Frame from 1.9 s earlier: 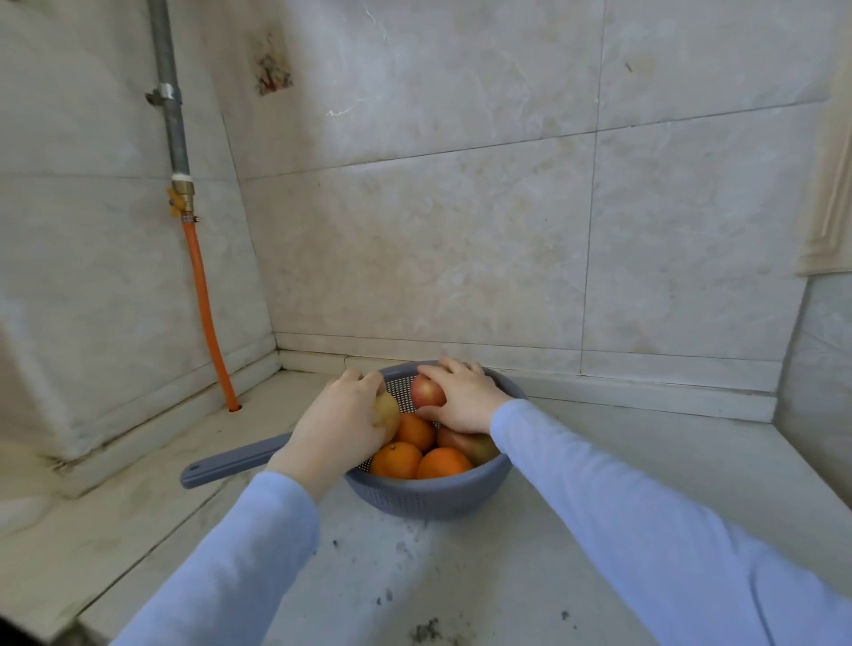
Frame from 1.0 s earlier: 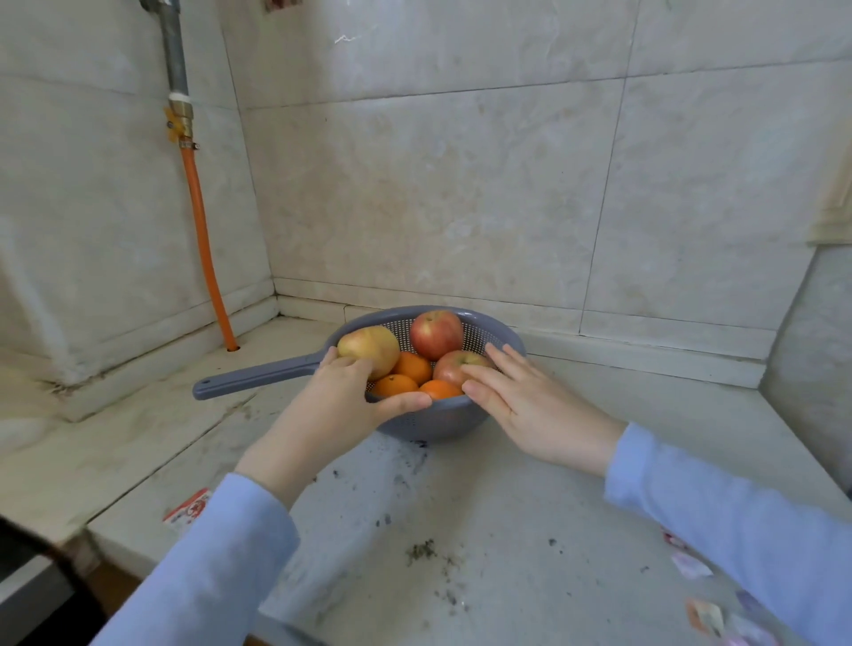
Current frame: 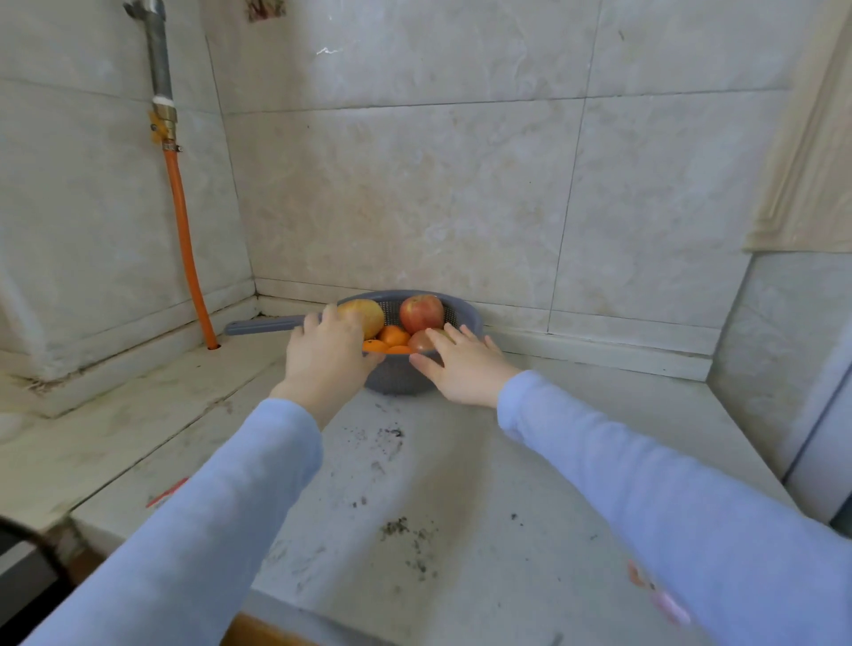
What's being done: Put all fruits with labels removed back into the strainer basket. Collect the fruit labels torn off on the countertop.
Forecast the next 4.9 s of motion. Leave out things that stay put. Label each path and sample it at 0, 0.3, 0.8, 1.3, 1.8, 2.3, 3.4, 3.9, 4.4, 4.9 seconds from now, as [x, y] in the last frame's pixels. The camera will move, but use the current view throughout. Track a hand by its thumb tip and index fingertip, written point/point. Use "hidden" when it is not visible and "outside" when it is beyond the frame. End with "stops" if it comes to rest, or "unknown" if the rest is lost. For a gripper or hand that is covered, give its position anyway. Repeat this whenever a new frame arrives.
orange and green fruit label: [639, 574] [639, 574] [640, 572] [635, 508] [630, 449] [626, 394] [664, 418] [604, 420] [596, 459] [615, 456]
white fruit label: hidden hidden hidden hidden hidden [611, 435] [647, 436] [616, 452] [602, 495] [618, 488]
pink fruit label: [672, 607] [672, 607] [669, 599] [700, 550] [680, 507] [703, 438] [770, 456] [770, 442] [760, 455] [764, 469]
red fruit label: [622, 514] [622, 514] [622, 514] [622, 514] [622, 514] [622, 514] [666, 522] [675, 520] [651, 530] [652, 534]
purple fruit label: [683, 560] [683, 560] [683, 560] [683, 560] [687, 558] [679, 557] [689, 494] [701, 483] [705, 502] [674, 552]
pale blue fruit label: [679, 580] [679, 580] [679, 580] [679, 580] [686, 529] [692, 482] [746, 475] [760, 466] [758, 472] [738, 498]
left hand: [384, 345]/[351, 325] [506, 437]/[508, 434] [636, 550]/[633, 526] [644, 512]/[641, 518] [627, 508]/[644, 466] [610, 459]/[623, 395] [668, 522]/[676, 433] [681, 524]/[616, 428] [670, 530]/[602, 454] [663, 536]/[626, 466]
right hand: [413, 353]/[421, 334] [534, 453]/[535, 453] [660, 609]/[689, 626] [703, 554]/[715, 563] [676, 572]/[682, 518] [679, 551]/[700, 445] [721, 491]/[776, 457] [685, 508]/[778, 452] [680, 544]/[762, 477] [666, 553]/[766, 484]

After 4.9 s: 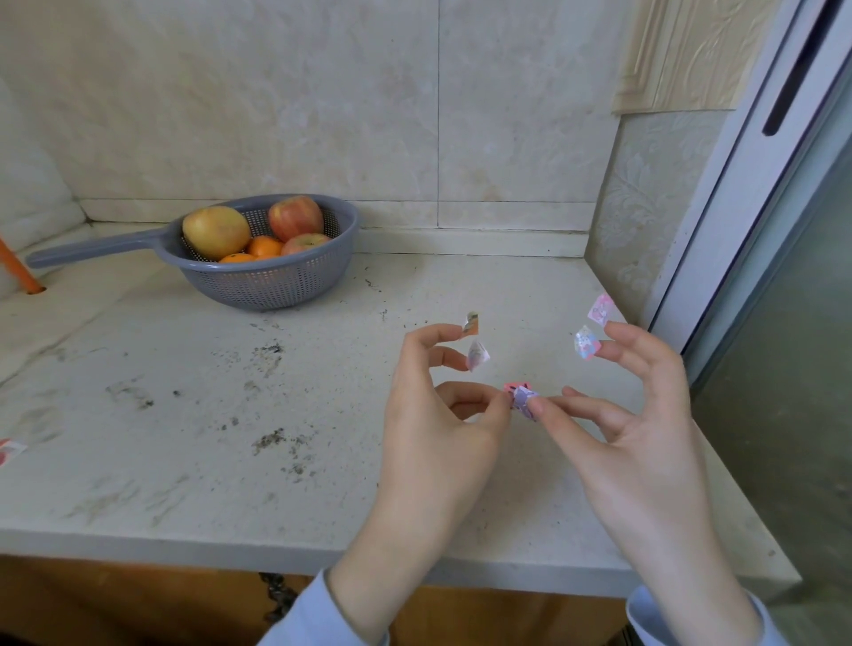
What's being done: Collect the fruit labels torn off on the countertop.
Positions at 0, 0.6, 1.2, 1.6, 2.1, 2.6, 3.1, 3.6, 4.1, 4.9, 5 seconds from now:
orange and green fruit label: [471, 324] [496, 336] [525, 347] [519, 338] [501, 338] [510, 329] [517, 331] [466, 329] [485, 326] [546, 369] [543, 368]
white fruit label: [478, 354] [493, 373] [527, 372] [523, 365] [503, 361] [510, 352] [552, 374] [555, 414] [545, 401] [568, 467] [566, 469]
pink fruit label: [602, 309] [662, 336] [616, 371] [613, 370] [565, 421] [570, 412] [572, 435] [535, 406] [546, 422] [564, 449] [564, 451]
red fruit label: [514, 392] [528, 397] [566, 412] [556, 412] [535, 403] [537, 404] [547, 428] [504, 394] [525, 398] [536, 426] [536, 427]
purple fruit label: [526, 401] [540, 404] [570, 411] [559, 411] [541, 402] [542, 404] [552, 430] [508, 395] [528, 398] [541, 430] [541, 430]
pale blue fruit label: [586, 344] [645, 363] [591, 429] [574, 416] [553, 410] [558, 404] [564, 427] [524, 396] [539, 396] [556, 436] [554, 437]
left hand: [518, 389]/[481, 330] [541, 393]/[505, 346] [588, 412]/[533, 354] [577, 415]/[530, 353] [554, 398]/[513, 351] [575, 411]/[522, 345] [576, 430]/[530, 344] [536, 392]/[477, 333] [552, 403]/[496, 334] [562, 437]/[550, 380] [552, 438]/[547, 375]
right hand: [517, 402]/[597, 319] [596, 413]/[651, 354] [594, 431]/[612, 384] [597, 420]/[608, 379] [596, 438]/[576, 434] [589, 423]/[577, 423] [551, 375]/[545, 372] [548, 415]/[551, 430] [548, 423]/[549, 405] [557, 368]/[556, 367] [557, 365]/[553, 377]

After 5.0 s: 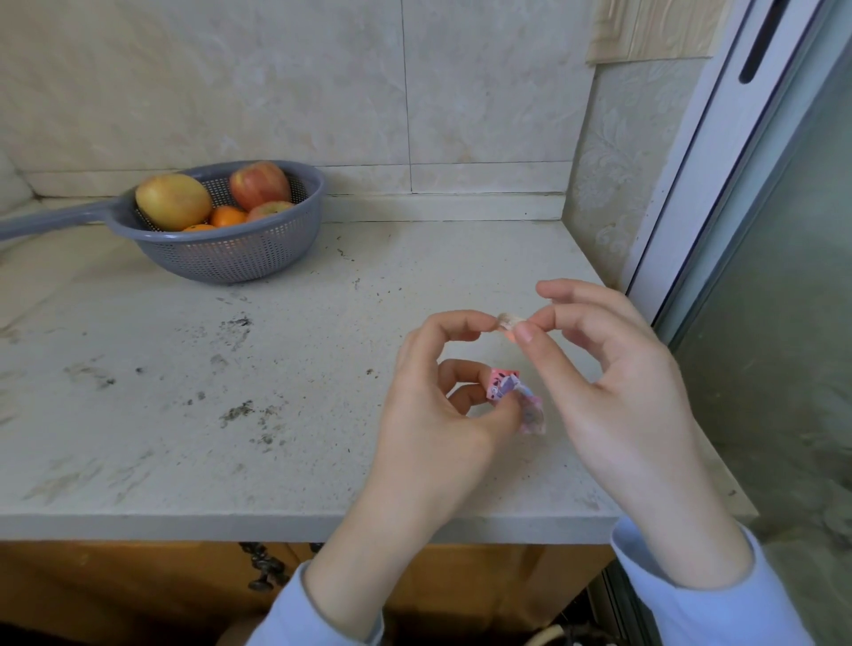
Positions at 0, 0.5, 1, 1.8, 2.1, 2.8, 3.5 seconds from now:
orange and green fruit label: [509, 324] [494, 382] [504, 380] [576, 417] [645, 505] outside hidden
white fruit label: [532, 422] [487, 367] [500, 364] [568, 404] [640, 490] [726, 638] hidden
pink fruit label: [530, 405] [479, 359] [495, 356] [561, 391] [634, 478] [720, 625] hidden
red fruit label: [499, 381] [441, 342] [468, 350] [528, 369] [611, 431] [696, 591] hidden
purple fruit label: [507, 386] [450, 346] [478, 352] [535, 376] [620, 446] [704, 604] hidden
pale blue fruit label: [520, 392] [466, 346] [488, 350] [549, 382] [628, 465] [712, 615] hidden
left hand: [520, 394]/[512, 329] [469, 341]/[416, 292] [505, 357]/[450, 294] [560, 390]/[507, 309] [609, 446]/[592, 364] [616, 619]/outside [581, 637]/outside
right hand: [522, 320]/[519, 332] [505, 381]/[502, 394] [506, 376]/[512, 378] [627, 366]/[605, 354] [614, 441]/[606, 454] [711, 567]/[703, 604] outside

